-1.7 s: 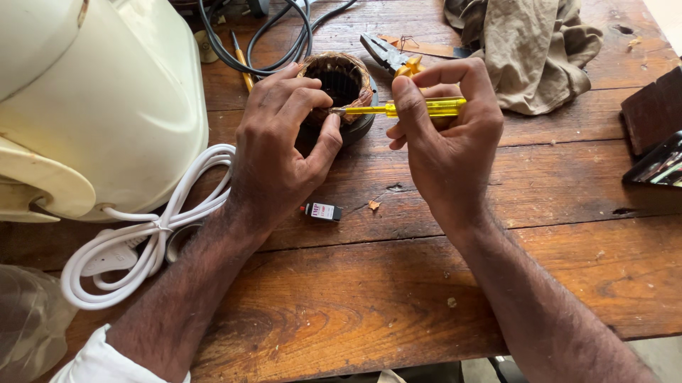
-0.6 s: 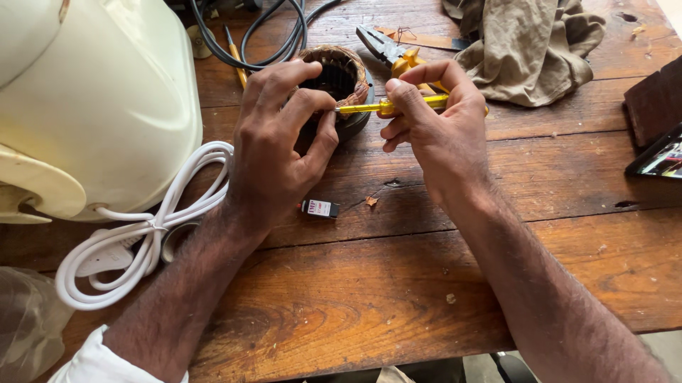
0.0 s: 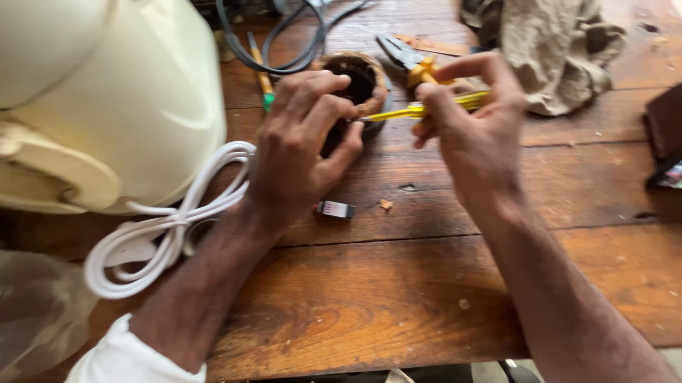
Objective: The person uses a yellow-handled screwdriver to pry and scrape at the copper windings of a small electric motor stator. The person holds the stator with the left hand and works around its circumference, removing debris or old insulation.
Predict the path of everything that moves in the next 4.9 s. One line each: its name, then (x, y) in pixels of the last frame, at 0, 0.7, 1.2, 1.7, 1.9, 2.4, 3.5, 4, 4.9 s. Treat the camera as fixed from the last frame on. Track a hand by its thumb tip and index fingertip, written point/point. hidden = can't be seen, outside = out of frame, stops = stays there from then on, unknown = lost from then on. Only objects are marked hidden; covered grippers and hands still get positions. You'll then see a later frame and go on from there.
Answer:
yellow-handled screwdriver: (425, 109) (433, 104) (440, 113) (446, 105) (448, 103) (444, 105) (443, 108) (415, 110) (415, 113)
left hand: (356, 125)/(347, 112) (362, 128)/(345, 105) (368, 127)/(363, 112) (369, 108)/(364, 98) (365, 121)/(367, 108) (364, 115)/(367, 98) (367, 128)/(356, 101) (365, 124)/(337, 103) (362, 137)/(339, 78)
right hand: (428, 87)/(444, 72) (438, 68)/(456, 66) (451, 79)/(461, 80) (457, 70)/(476, 71) (457, 69)/(479, 69) (454, 73)/(472, 72) (450, 69)/(477, 63) (413, 76)/(438, 70) (412, 91)/(422, 89)

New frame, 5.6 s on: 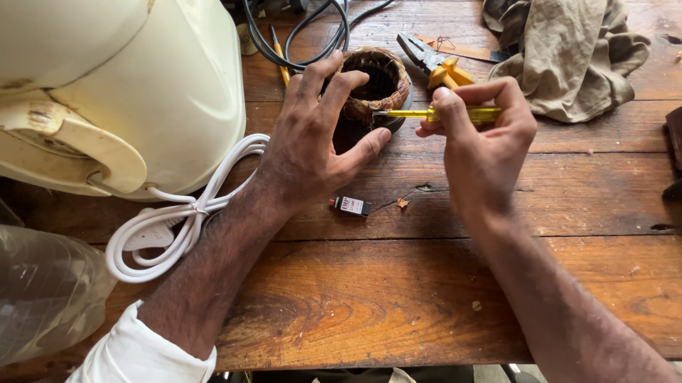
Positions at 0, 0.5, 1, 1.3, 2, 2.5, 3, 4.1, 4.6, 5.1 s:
yellow-handled screwdriver: (439, 114) (437, 118) (430, 122) (430, 118) (436, 98) (455, 84) (446, 99) (435, 120) (435, 124) (434, 128)
left hand: (384, 139)/(359, 78) (363, 122)/(357, 80) (364, 119)/(359, 75) (363, 120)/(358, 78) (374, 126)/(365, 99) (350, 127)/(359, 114) (372, 143)/(357, 128) (392, 162)/(381, 68) (391, 158)/(379, 54) (390, 156)/(376, 50)
right hand: (445, 91)/(458, 95) (442, 95)/(454, 108) (437, 104)/(448, 113) (419, 110)/(440, 101) (431, 88)/(449, 88) (454, 78)/(467, 81) (443, 89)/(458, 88) (429, 117)/(441, 112) (430, 121)/(442, 122) (430, 120)/(441, 130)

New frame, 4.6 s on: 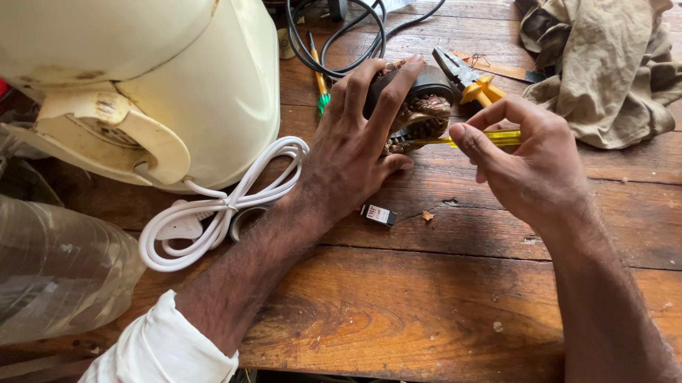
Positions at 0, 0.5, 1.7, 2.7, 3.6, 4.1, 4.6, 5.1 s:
yellow-handled screwdriver: (462, 139) (462, 143) (458, 144) hidden hidden (499, 162) (453, 162) (436, 173)

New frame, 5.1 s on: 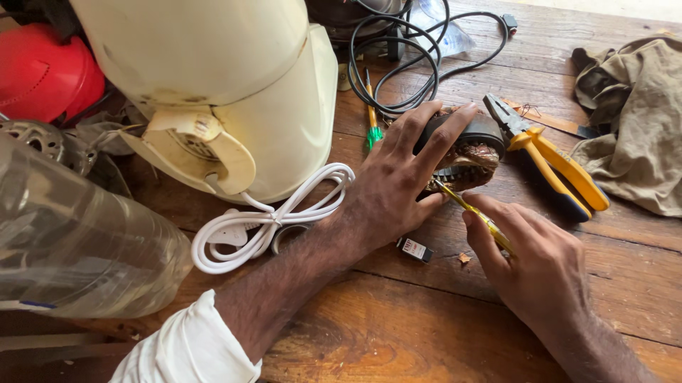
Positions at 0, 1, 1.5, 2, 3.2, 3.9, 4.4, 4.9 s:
yellow-handled screwdriver: (474, 215) (477, 209) (493, 212) (491, 200) (484, 188) stops
left hand: (451, 200)/(468, 114) (455, 198)/(470, 112) (453, 200)/(472, 112) (455, 195)/(471, 111) (452, 194)/(478, 110) (453, 193)/(478, 110) (453, 193)/(477, 110) (466, 199)/(473, 109)
right hand: (467, 224)/(468, 199) (471, 212)/(476, 197) (475, 211)/(491, 193) (481, 208)/(495, 187) (476, 194)/(487, 171) (473, 194)/(481, 170) (470, 195)/(477, 169) (473, 192)/(481, 165)

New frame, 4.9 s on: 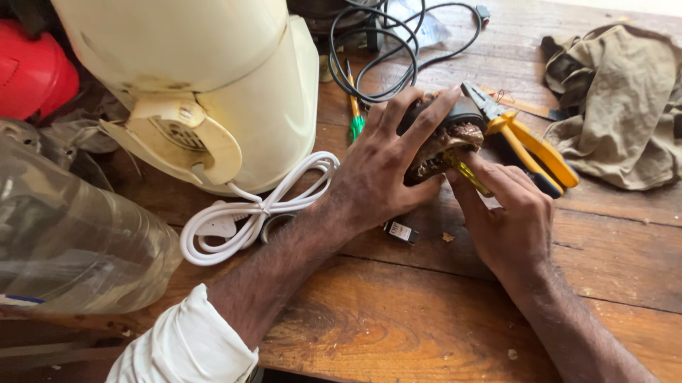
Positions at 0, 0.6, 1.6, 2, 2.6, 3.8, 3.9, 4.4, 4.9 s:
motor stator with copper windings: (441, 136) (438, 142) (449, 145) (451, 145) (462, 142) (454, 128) stops
yellow-handled screwdriver: (465, 170) (531, 151) (562, 129) (566, 125) (578, 128) (477, 191) (478, 192) (478, 194) (473, 195)
left hand: (448, 184)/(451, 95) (419, 119)/(398, 88) (426, 187)/(409, 161) (424, 187)/(401, 167) (438, 174)/(429, 167) (460, 182)/(449, 98) (460, 184)/(448, 100) (457, 182)/(451, 100) (458, 178)/(451, 92)
right hand: (454, 176)/(460, 150) (538, 153)/(543, 142) (558, 145)/(560, 141) (554, 148)/(566, 134) (574, 160)/(584, 135) (469, 184)/(473, 175) (472, 187)/(476, 178) (472, 191)/(474, 180) (468, 198)/(466, 180)

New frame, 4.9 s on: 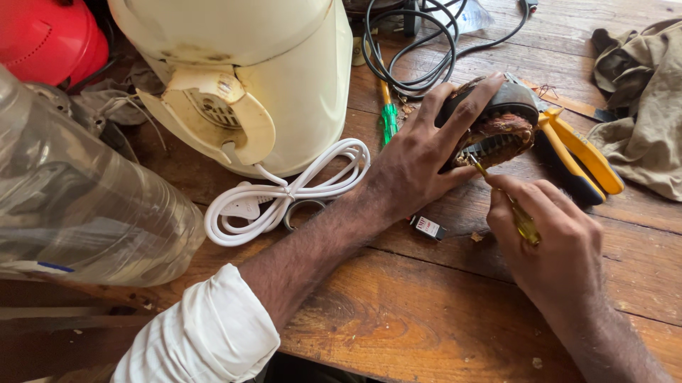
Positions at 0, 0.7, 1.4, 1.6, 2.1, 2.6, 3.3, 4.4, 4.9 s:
yellow-handled screwdriver: (503, 195) (504, 189) (514, 187) (520, 188) (524, 187) (521, 186) (513, 186) stops
left hand: (487, 176)/(493, 84) (477, 168)/(489, 82) (485, 168)/(494, 83) (486, 166)/(492, 84) (485, 166)/(490, 83) (483, 166)/(489, 83) (475, 156)/(485, 78) stops
right hand: (497, 198)/(497, 178) (499, 186)/(497, 170) (513, 184)/(510, 169) (520, 182)/(519, 167) (527, 178)/(523, 166) (518, 179)/(521, 168) (498, 187)/(511, 170) stops

